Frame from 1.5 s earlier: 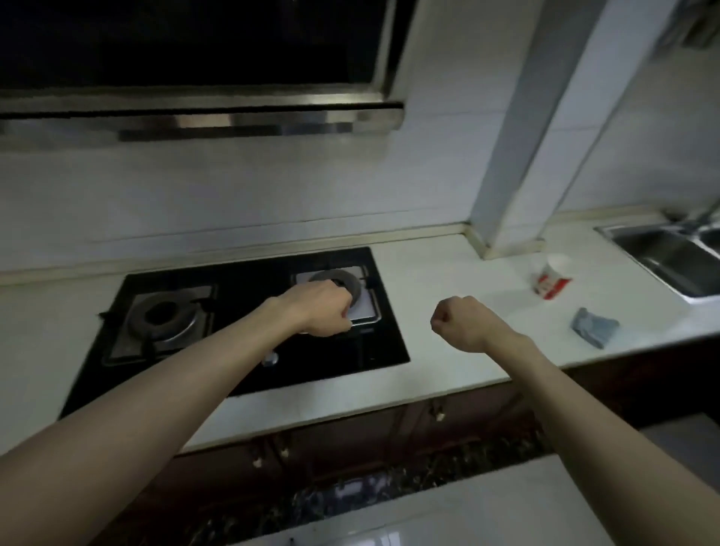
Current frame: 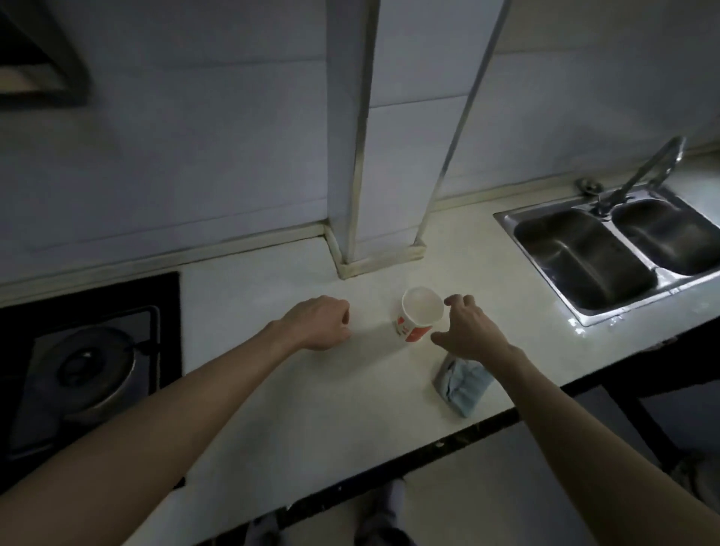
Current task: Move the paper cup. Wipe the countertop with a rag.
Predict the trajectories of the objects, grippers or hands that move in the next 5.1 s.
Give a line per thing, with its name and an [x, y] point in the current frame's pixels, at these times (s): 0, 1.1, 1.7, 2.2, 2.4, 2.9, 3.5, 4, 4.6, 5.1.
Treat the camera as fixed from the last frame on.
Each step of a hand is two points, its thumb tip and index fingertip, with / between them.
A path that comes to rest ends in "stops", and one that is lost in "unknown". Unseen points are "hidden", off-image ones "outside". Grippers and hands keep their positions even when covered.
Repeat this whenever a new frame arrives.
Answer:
red and white paper cup: [419, 314] [351, 307] [234, 243] [230, 251] [232, 254] [238, 260] stops
blue-grey folded rag: [462, 384] [462, 384] [462, 384] [462, 384] [462, 384] [462, 384] [466, 379] [472, 381] [558, 373] [571, 350]
left hand: [345, 326]/[341, 322] [328, 289]/[338, 298] [212, 243]/[223, 241] [212, 254]/[220, 248] [194, 248]/[197, 245] [336, 333]/[340, 330] [460, 435]/[448, 406] [471, 434]/[462, 414] [518, 405]/[512, 377] [515, 364]/[511, 357]
right hand: [427, 337]/[448, 302] [345, 319]/[352, 275] [227, 254]/[237, 212] [218, 264]/[231, 220] [228, 259]/[238, 220] [394, 338]/[394, 321] [466, 412]/[451, 381] [480, 422]/[464, 394] [541, 391]/[545, 365] [551, 362]/[557, 339]

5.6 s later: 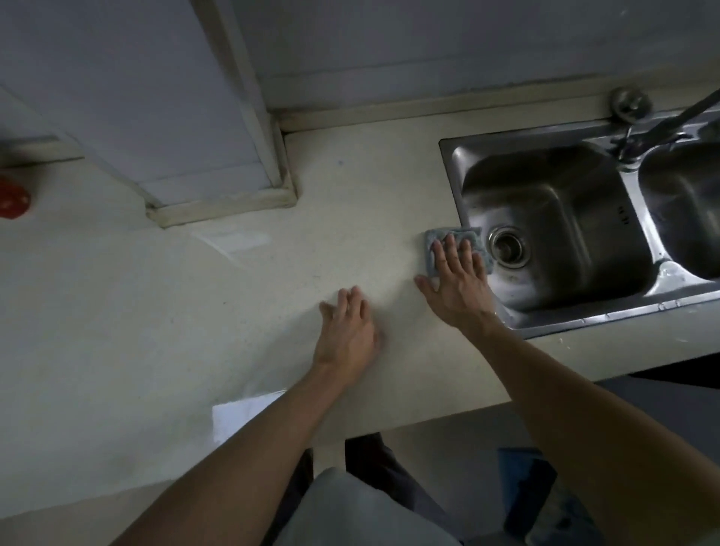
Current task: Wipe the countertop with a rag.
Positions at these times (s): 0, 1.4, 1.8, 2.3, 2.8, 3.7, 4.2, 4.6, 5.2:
blue-grey folded rag: [457, 253] [377, 221] [406, 328] [381, 370] [348, 246] [312, 145] [322, 215] [306, 328] [268, 454]
left hand: [372, 327]/[359, 294] [357, 331]/[359, 292] [352, 336]/[352, 304] [327, 340]/[323, 312] [316, 337]/[322, 309] [318, 339]/[323, 299] [315, 346]/[320, 307] [290, 419]/[293, 374] [239, 468]/[239, 412]
right hand: [420, 275]/[443, 240] [358, 255]/[359, 219] [381, 359]/[386, 316] [368, 407]/[362, 365] [334, 275]/[333, 241] [293, 171]/[294, 141] [318, 254]/[303, 205] [310, 359]/[294, 309] [258, 479]/[265, 415]

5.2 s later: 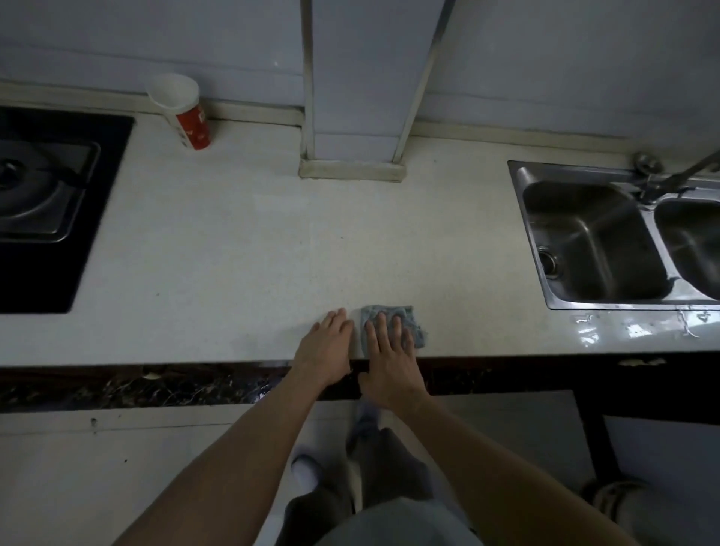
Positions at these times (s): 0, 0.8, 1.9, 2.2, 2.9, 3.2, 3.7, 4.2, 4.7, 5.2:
blue-grey folded rag: [390, 329] [383, 193] [371, 223] [371, 279] [280, 332] [275, 304] [276, 200] [271, 147] [273, 136] [231, 230]
left hand: [348, 355]/[352, 313] [343, 291]/[347, 268] [310, 327]/[314, 302] [262, 356]/[267, 323] [231, 375]/[237, 344] [224, 348]/[231, 329] [227, 283]/[229, 256] [225, 271]/[230, 259] [221, 272]/[231, 251] [174, 329]/[188, 314]
right hand: [361, 368]/[372, 319] [350, 212]/[368, 184] [351, 244]/[355, 217] [343, 302]/[360, 268] [247, 374]/[267, 323] [252, 333]/[259, 294] [255, 220]/[263, 192] [253, 161]/[263, 137] [249, 154]/[263, 129] [209, 263]/[219, 225]

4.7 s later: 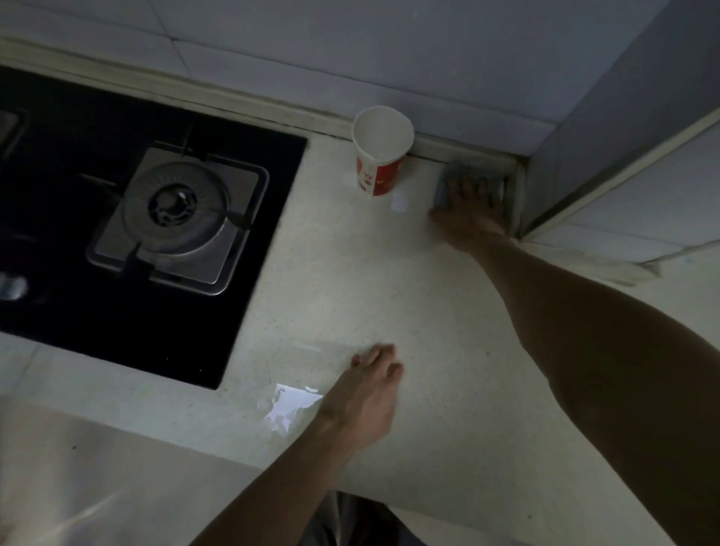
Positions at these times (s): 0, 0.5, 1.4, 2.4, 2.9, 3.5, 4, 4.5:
blue-grey folded rag: [470, 189] [411, 328] [324, 462] [427, 204] [432, 177] [363, 305] [241, 454] [247, 421]
left hand: [393, 388]/[403, 352] [331, 456]/[343, 428] [286, 480]/[299, 431] [332, 387]/[337, 341] [327, 382]/[337, 336] [272, 425]/[290, 392] [189, 473]/[208, 425] [192, 466]/[209, 433]
right hand: [434, 208]/[456, 174] [376, 365]/[395, 314] [280, 485]/[312, 436] [399, 210]/[415, 185] [403, 197]/[414, 156] [332, 347]/[346, 289] [184, 519]/[227, 430] [200, 469]/[230, 400]

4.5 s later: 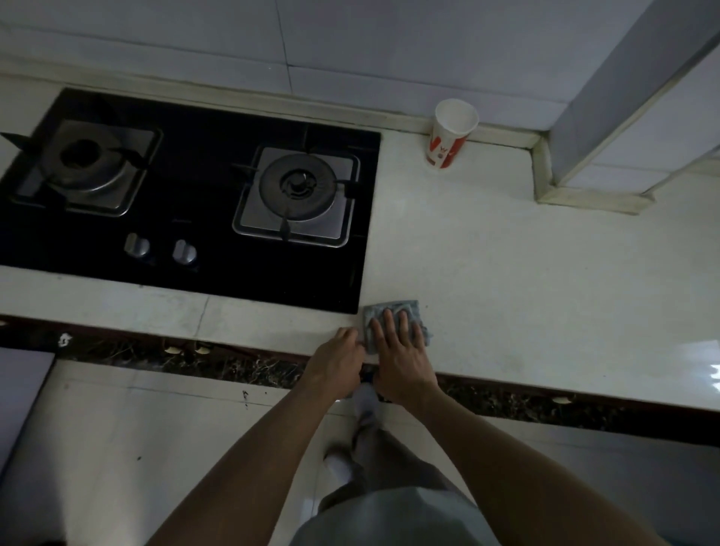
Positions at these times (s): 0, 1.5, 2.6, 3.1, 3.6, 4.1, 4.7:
blue-grey folded rag: [394, 325] [403, 140] [530, 276] [448, 238] [406, 294] [397, 316] [520, 335]
left hand: [358, 364]/[360, 344] [390, 300]/[394, 291] [383, 302]/[391, 282] [380, 342]/[395, 325] [365, 324]/[360, 336] [348, 351]/[353, 343] [442, 358]/[443, 347]
right hand: [365, 365]/[376, 314] [386, 162]/[391, 129] [506, 295]/[521, 266] [416, 257]/[434, 227] [403, 335]/[389, 291] [396, 362]/[377, 325] [547, 371]/[504, 349]

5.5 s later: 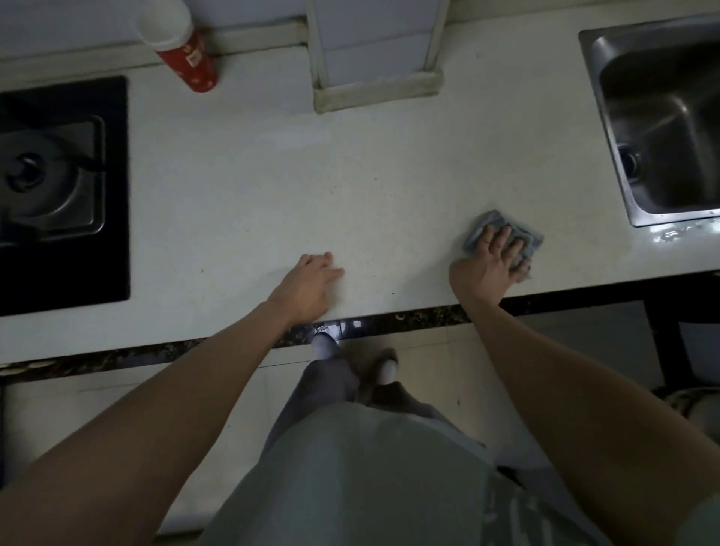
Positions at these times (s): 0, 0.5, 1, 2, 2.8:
blue-grey folded rag: [502, 241] [403, 149] [300, 216] [569, 218] [294, 296]
left hand: [317, 292]/[339, 266] [326, 302]/[336, 267] [330, 295]/[332, 260] [385, 302]/[386, 291] [273, 360]/[266, 336]
right hand: [468, 264]/[494, 228] [374, 182]/[390, 138] [312, 252]/[295, 236] [528, 234]/[558, 210] [310, 337]/[281, 307]

